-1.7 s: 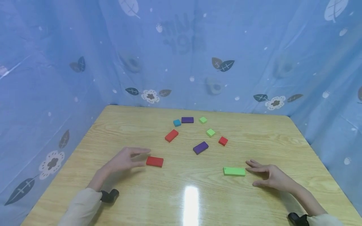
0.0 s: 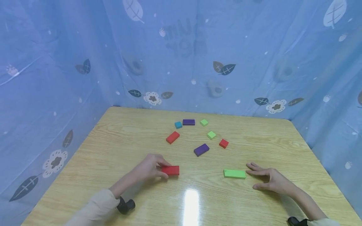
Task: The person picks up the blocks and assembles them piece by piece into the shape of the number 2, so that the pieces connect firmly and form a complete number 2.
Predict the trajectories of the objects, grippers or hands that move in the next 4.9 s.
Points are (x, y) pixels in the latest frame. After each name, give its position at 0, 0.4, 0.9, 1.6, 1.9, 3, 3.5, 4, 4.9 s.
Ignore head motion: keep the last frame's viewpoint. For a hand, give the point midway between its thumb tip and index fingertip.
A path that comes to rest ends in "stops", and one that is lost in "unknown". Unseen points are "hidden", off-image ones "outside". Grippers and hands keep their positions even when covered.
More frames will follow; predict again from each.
red rectangular block: (171, 170) (179, 174) (186, 180) (189, 182) stops
long green block: (235, 174) (235, 174) (235, 174) (235, 174) (235, 174) (234, 177) (229, 179) (223, 181) (212, 183)
left hand: (170, 174) (179, 178) (186, 183) (188, 185) stops
right hand: (251, 180) (251, 180) (251, 180) (251, 180) (249, 175) (240, 181) (235, 183) (229, 184) (219, 186)

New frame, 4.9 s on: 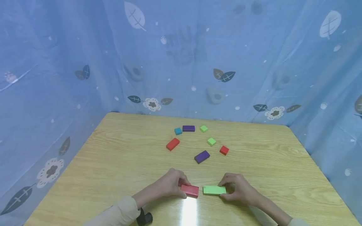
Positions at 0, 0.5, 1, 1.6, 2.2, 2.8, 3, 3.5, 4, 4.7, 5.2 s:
long green block: (214, 190) (212, 189) (210, 190) (210, 189) (207, 190) stops
left hand: (190, 194) (189, 194) (189, 193) (190, 194) (190, 194) (190, 195) (190, 194) (177, 148) (169, 142) (174, 144) (173, 145)
right hand: (221, 194) (218, 193) (215, 193) (206, 192) (198, 194) stops

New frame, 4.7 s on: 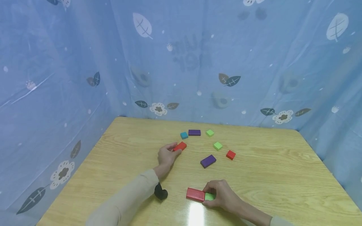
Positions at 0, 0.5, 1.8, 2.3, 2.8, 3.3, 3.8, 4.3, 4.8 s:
red rectangular block: (180, 148) (179, 149) (189, 169) (194, 175) (196, 182) stops
left hand: (180, 148) (179, 149) (189, 170) (193, 175) (197, 182) stops

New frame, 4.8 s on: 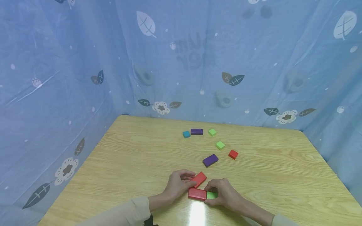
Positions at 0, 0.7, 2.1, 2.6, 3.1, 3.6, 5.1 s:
purple rectangular block: (210, 160) (210, 160) (210, 161) (214, 163) (213, 170) (211, 170) (210, 169)
left hand: (197, 180) (199, 189) stops
right hand: (205, 200) (205, 200) (212, 163) (214, 165) (214, 172) (211, 173) (210, 171)

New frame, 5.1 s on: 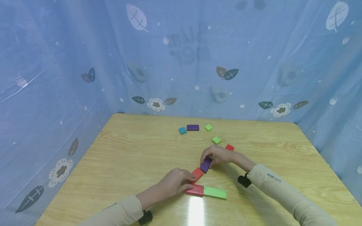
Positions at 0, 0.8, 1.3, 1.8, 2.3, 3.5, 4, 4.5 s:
small red square block: (230, 148) (230, 148) (230, 148) (230, 148) (230, 148) (229, 140) (224, 142) (222, 145)
right hand: (206, 167) (207, 168) (207, 168) (215, 153) (233, 140) (230, 142) (226, 143) (223, 147)

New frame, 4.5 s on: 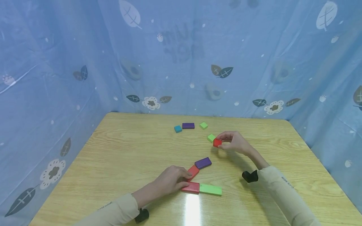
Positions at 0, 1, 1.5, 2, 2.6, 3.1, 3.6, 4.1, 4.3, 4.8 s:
small red square block: (217, 143) (213, 154) stops
right hand: (219, 144) (214, 155) (213, 157) (213, 157) (221, 134) (209, 135) (214, 132) (211, 134) (210, 136) (210, 143)

